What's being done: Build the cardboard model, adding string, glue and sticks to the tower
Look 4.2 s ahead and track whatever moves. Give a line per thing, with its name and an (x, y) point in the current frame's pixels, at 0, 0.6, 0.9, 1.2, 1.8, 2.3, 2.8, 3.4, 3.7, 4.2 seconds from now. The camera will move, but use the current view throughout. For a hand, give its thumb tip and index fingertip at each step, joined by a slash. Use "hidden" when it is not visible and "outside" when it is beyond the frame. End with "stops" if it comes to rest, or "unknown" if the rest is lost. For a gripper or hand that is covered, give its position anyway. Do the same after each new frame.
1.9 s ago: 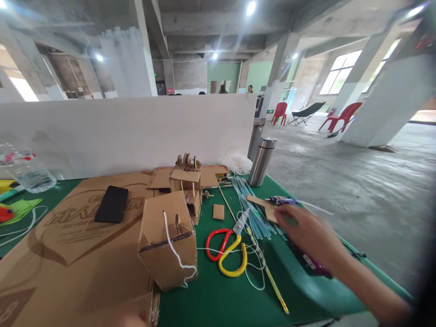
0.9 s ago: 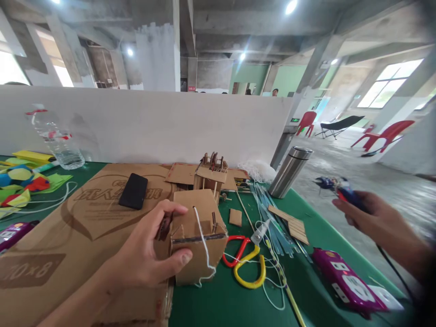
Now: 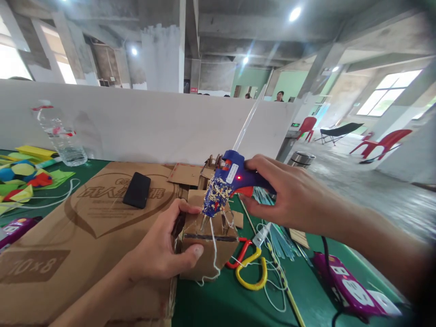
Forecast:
blue hot glue gun: (233, 179) (240, 161) (230, 179) (221, 192) (224, 192) (282, 193) (302, 219) (295, 222) (293, 223) (291, 230)
left hand: (196, 245)/(196, 215) (200, 244)/(199, 216) (200, 242)/(197, 215) (198, 243)/(194, 220) (199, 243)/(198, 215) (192, 226)/(202, 194) (209, 220)/(227, 213) (211, 222)/(225, 214) (214, 223)/(228, 216) (213, 222)/(229, 211)
right hand: (240, 197)/(239, 175) (239, 181)/(241, 168) (235, 210)/(222, 191) (230, 225)/(210, 185) (235, 220)/(217, 187) (269, 218)/(267, 193) (288, 235)/(286, 214) (283, 238)/(285, 216) (279, 240)/(282, 217) (274, 242)/(282, 216)

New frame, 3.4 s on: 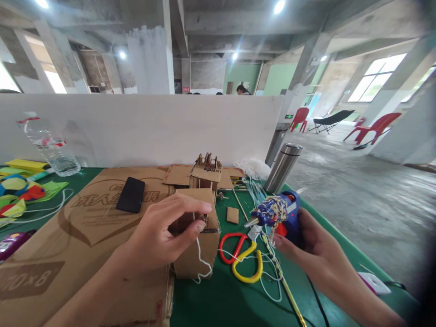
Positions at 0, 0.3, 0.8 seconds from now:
blue hot glue gun: (278, 214) (277, 215) (275, 223)
right hand: (269, 230)/(272, 209) (266, 233)/(271, 210) (261, 235)/(270, 209)

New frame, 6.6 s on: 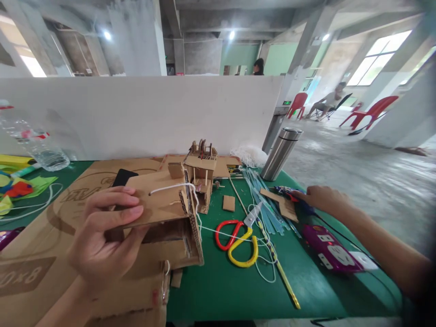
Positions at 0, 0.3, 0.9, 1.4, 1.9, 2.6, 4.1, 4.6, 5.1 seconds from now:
cardboard box model with white string: (167, 216) (167, 218) (181, 223) (191, 232) stops
small cardboard tab: (176, 278) (176, 278) (201, 249) (232, 214) (192, 224) (194, 225) (198, 225) stops
left hand: (150, 210)/(141, 215) (155, 211)/(145, 217) (171, 221)/(172, 227) (179, 230)/(180, 238) (175, 230)/(179, 238) stops
right hand: (286, 185)/(305, 201) (229, 272)/(235, 278) (180, 306)/(186, 301) (246, 205)/(242, 212) (206, 212)/(208, 221) (204, 212)/(213, 226) (205, 216)/(214, 230) (205, 218)/(215, 229) (205, 212)/(207, 222)

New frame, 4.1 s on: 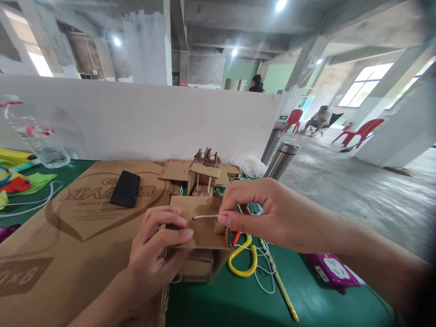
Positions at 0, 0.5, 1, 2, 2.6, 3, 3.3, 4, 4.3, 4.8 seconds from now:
cardboard box model with white string: (198, 236) (199, 236) (199, 237) (230, 249) (239, 253) (240, 254) (240, 255) (242, 257) (241, 260) (243, 261)
small cardboard tab: (220, 226) (220, 227) (220, 227) (250, 210) (245, 209) (245, 211) (245, 211) (248, 210) (245, 209) (248, 212)
left hand: (185, 233)/(190, 239) (183, 232)/(189, 239) (183, 234)/(191, 239) (205, 270)/(209, 238) (214, 213)/(231, 193) (221, 213)/(231, 206) (221, 214)/(230, 207) stops
right hand: (217, 220)/(225, 234) (217, 222)/(226, 233) (218, 216)/(218, 226) (241, 230)/(237, 220) (240, 227)/(230, 219) (240, 230)/(232, 220) (240, 230)/(232, 221) (248, 212)/(242, 195) (239, 214)/(234, 204) (244, 217)/(238, 206)

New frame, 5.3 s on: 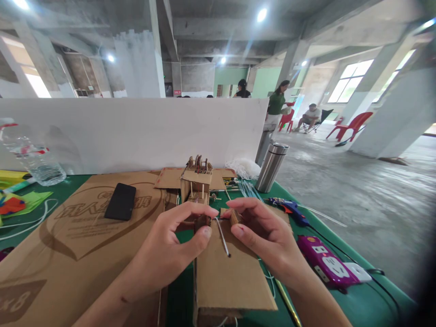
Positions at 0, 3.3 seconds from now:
cardboard box model with white string: (230, 270) (208, 242)
small cardboard tab: (234, 218) (221, 208)
left hand: (207, 227)/(218, 218) (187, 282)/(194, 243)
right hand: (232, 225)/(228, 209) (234, 222)/(232, 227)

